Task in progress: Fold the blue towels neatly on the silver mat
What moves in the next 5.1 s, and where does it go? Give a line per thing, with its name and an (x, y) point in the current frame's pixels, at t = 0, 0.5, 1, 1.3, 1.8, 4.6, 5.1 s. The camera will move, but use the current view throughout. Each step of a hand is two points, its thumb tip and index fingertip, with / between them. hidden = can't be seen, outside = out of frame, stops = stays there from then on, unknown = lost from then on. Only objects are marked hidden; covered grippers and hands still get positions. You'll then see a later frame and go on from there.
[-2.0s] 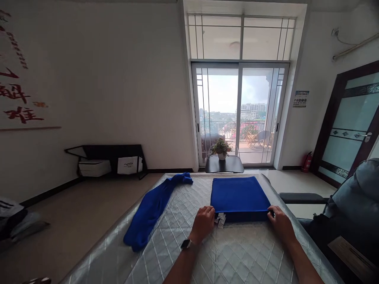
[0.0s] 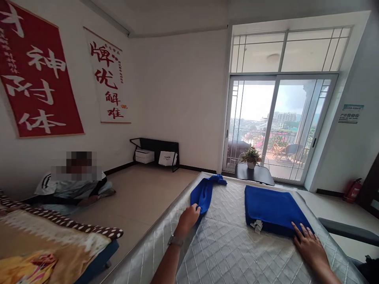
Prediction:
blue towel: (203, 193) (213, 254) outside outside outside hidden hidden
left hand: (200, 207)/(201, 211) outside (271, 282)/outside outside outside unknown

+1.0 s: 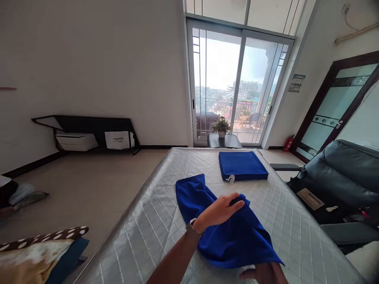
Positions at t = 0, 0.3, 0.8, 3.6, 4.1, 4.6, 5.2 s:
blue towel: (228, 230) (214, 218) (216, 226) hidden hidden (231, 243) (232, 228)
left hand: (245, 203)/(241, 208) (251, 272)/(264, 229) (233, 210)/(242, 207) unknown

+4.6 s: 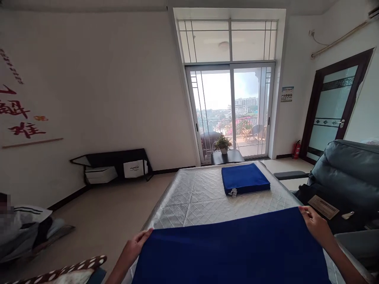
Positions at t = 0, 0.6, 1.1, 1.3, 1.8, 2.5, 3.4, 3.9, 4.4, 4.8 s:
blue towel: (232, 254) (234, 240) (232, 237) stops
right hand: (299, 208)/(299, 211) (282, 202)/(283, 208) (282, 201)/(284, 205) (265, 203)/(265, 201) (182, 229)/(186, 217) (245, 215)/(246, 206) (280, 213)/(279, 205) (202, 227)/(203, 216) (217, 220)/(219, 210) (262, 213)/(263, 204)

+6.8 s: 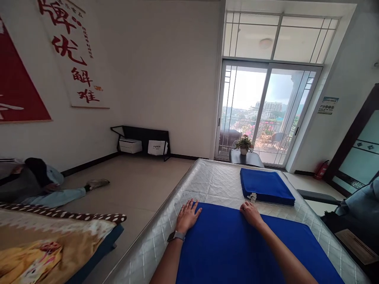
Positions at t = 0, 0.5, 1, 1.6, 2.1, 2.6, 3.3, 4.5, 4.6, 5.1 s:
left hand: (200, 210)/(197, 201) (199, 210)/(198, 202) (196, 213)/(198, 205) (191, 216)/(196, 209) (196, 212)/(197, 203) (193, 212)/(193, 203) (191, 214)/(192, 205) (198, 215)/(199, 206) stops
right hand: (242, 209)/(241, 211) (207, 219)/(208, 209) (247, 224)/(247, 214) (296, 232)/(295, 223) (273, 225)/(273, 215) (204, 240)/(212, 224) (313, 266)/(316, 253) (243, 273)/(246, 251) (264, 275)/(268, 255) outside/(340, 282)

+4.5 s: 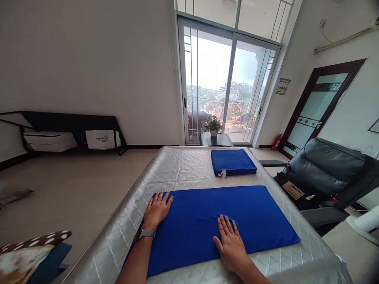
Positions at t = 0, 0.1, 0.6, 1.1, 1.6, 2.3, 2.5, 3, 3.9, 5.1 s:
left hand: (168, 203)/(168, 194) (167, 203)/(168, 194) (166, 204)/(168, 195) (169, 202)/(169, 193) (167, 203)/(170, 195) (162, 207)/(167, 198) (163, 205)/(167, 196) (164, 198)/(162, 191) (159, 202)/(161, 193) (158, 204)/(160, 196)
right hand: (214, 238)/(217, 220) (232, 232)/(235, 217) (278, 227)/(282, 216) (185, 215)/(190, 201) (209, 199)/(212, 190) (257, 192)/(258, 186) (257, 192)/(258, 186) (257, 193)/(258, 186) (196, 201)/(194, 194) (251, 194)/(250, 188)

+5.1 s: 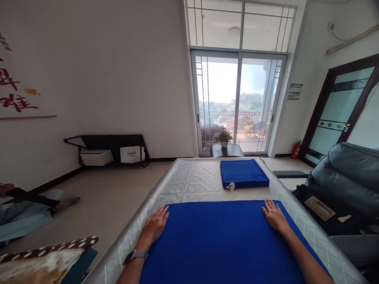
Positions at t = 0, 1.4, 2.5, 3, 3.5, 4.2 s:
right hand: (263, 210)/(262, 202) (272, 209)/(273, 202) (251, 207)/(250, 200) (175, 222)/(181, 209) (256, 211)/(256, 201) (265, 211)/(265, 205)

